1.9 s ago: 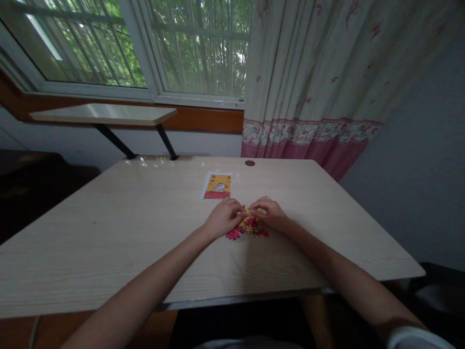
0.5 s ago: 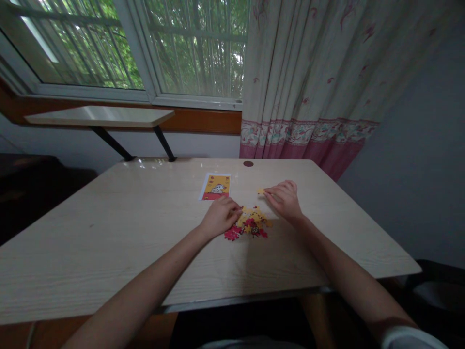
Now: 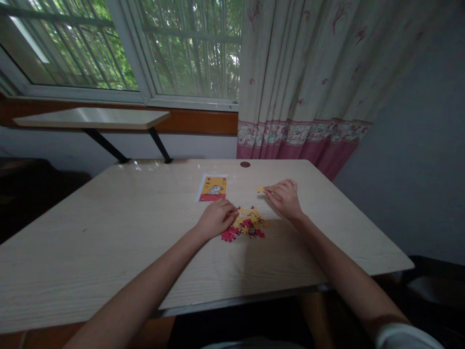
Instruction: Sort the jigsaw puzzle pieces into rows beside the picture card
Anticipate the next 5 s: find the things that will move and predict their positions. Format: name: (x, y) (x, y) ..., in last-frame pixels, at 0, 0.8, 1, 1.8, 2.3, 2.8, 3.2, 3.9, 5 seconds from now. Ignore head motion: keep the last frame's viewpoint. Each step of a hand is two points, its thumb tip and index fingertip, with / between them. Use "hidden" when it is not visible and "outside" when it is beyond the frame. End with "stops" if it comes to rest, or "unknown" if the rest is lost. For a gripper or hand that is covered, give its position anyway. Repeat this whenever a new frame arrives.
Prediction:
yellow puzzle piece: (260, 190) (253, 185) (242, 179) (224, 176) stops
left hand: (237, 213)/(235, 216) (227, 206)/(223, 200) (227, 205)/(222, 199) (222, 202)/(214, 200) (231, 208)/(230, 206) (227, 208)/(229, 208) (232, 209)/(233, 212) (235, 215)/(236, 216) (234, 208)/(235, 211)
right hand: (266, 192)/(265, 191) (256, 187)/(256, 188) (246, 180)/(247, 180) (228, 177)/(228, 176) (226, 176)/(226, 176) (231, 175)/(229, 176) (241, 212)/(238, 208) (245, 214)/(239, 209) (242, 206)/(241, 205)

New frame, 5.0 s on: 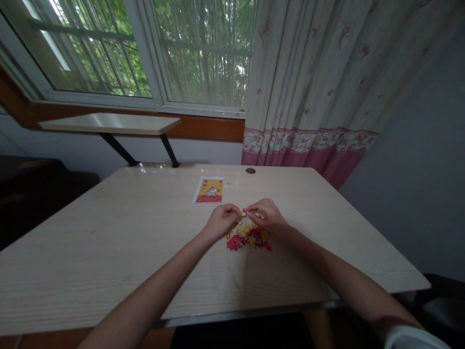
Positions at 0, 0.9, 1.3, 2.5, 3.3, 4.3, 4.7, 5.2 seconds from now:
yellow puzzle piece with red spot: (243, 212) (261, 196) (262, 196) (229, 199) stops
yellow puzzle piece with dark mark: hidden hidden hidden hidden hidden (237, 220) (240, 217) (257, 202)
left hand: (240, 214)/(240, 217) (228, 220)/(229, 224) (229, 222)/(229, 225) (229, 223)/(228, 227) (232, 224)/(234, 222) (233, 221)/(236, 220) (237, 219)/(236, 212) (229, 223)/(232, 220)
right hand: (248, 214)/(247, 212) (266, 198)/(264, 198) (265, 197)/(264, 198) (231, 200)/(231, 200) (257, 210)/(256, 212) (247, 219)/(246, 219) (242, 226)/(241, 218) (258, 208)/(258, 202)

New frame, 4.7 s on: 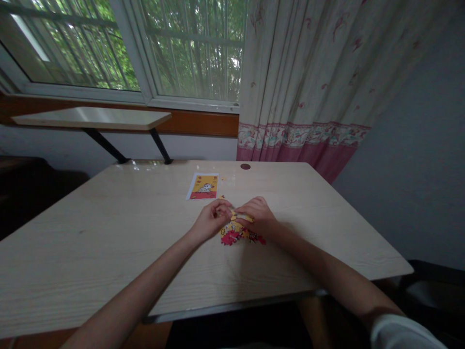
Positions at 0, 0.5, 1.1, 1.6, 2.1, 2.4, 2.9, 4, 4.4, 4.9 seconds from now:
yellow puzzle piece with dark mark: (233, 212) (251, 197) (256, 194) (240, 198) (229, 196) stops
pink-red puzzle piece: hidden hidden hidden hidden hidden hidden (225, 236) (227, 218) (228, 219) (257, 190)
left hand: (232, 214)/(230, 207) (223, 219)/(226, 216) (221, 219)/(224, 218) (222, 219)/(223, 219) (221, 219)/(224, 218) (221, 219)/(224, 219) (228, 245)/(228, 239) (228, 222)/(229, 215) (229, 223)/(229, 215) (222, 220)/(221, 218)
right hand: (236, 221)/(235, 214) (252, 203)/(252, 197) (259, 199)/(259, 193) (241, 201)/(241, 198) (231, 198)/(233, 195) (230, 198)/(230, 196) (245, 203)/(243, 203) (234, 223)/(233, 218) (233, 222)/(232, 218) (260, 194)/(260, 191)

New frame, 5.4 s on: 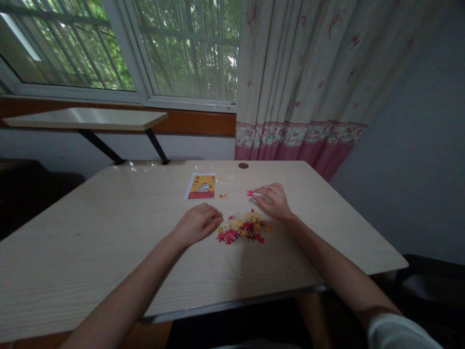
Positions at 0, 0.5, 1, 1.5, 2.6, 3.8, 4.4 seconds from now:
pink-red puzzle piece: (251, 193) (233, 194) (223, 190) stops
pink-red puzzle piece: hidden hidden hidden hidden (224, 234) (238, 207) (251, 195)
left hand: (220, 220)/(220, 220) (221, 221)/(221, 222) (220, 220)/(220, 221) (220, 220)/(220, 221) (223, 239)/(225, 235) (222, 213)/(225, 208) (219, 219)/(221, 220)
right hand: (255, 197)/(254, 193) (236, 196)/(236, 194) (224, 191)/(226, 190) (222, 191)/(222, 190) (244, 210)/(243, 211) (244, 207)/(243, 207) (256, 196)/(256, 197)

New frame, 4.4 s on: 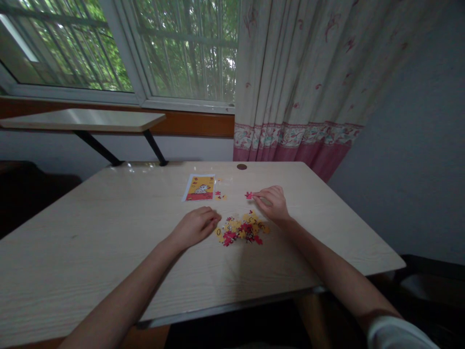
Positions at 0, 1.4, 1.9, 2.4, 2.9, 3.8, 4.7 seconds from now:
pink-red puzzle piece: (249, 196) (225, 192) stops
yellow puzzle piece with oval pattern: (219, 232) (219, 232) (219, 232) (219, 232) (219, 232) (226, 223) (228, 214)
left hand: (217, 221)/(220, 221) (218, 221)/(220, 222) (218, 222)/(220, 222) (217, 235)/(224, 230) (218, 235)/(222, 232) (226, 223)/(225, 223) (227, 214)/(224, 212)
right hand: (255, 197)/(254, 198) (229, 191)/(229, 192) (229, 191)/(229, 192) (235, 195)/(234, 197) (240, 212)/(240, 212) (231, 229)/(233, 226) (230, 219)/(232, 214)

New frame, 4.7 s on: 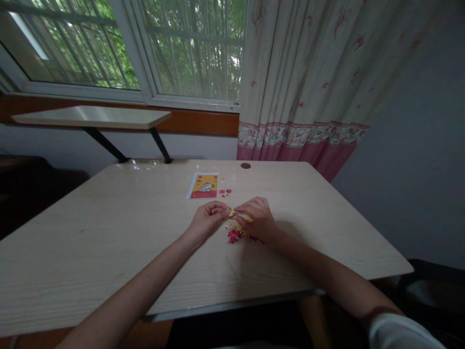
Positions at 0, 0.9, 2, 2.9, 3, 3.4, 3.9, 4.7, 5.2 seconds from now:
yellow puzzle piece with oval pattern: (232, 212) (254, 195) (234, 195) stops
yellow puzzle piece: hidden hidden hidden (222, 217) (222, 217) (221, 216) (220, 215) (239, 209) (253, 194)
left hand: (231, 212)/(227, 211) (224, 219)/(225, 220) (223, 219)/(223, 220) (222, 220)/(223, 216) (222, 220)/(223, 215) (219, 218)/(222, 214) (220, 218)/(221, 215) (227, 214)/(228, 211) (223, 217)/(222, 218)
right hand: (234, 218)/(236, 213) (258, 196)/(258, 196) (240, 196)/(238, 196) (250, 204)/(249, 205) (251, 205)/(250, 207) (248, 209)/(246, 210) (245, 211)/(244, 212) (245, 209)/(245, 209) (258, 196)/(258, 197)

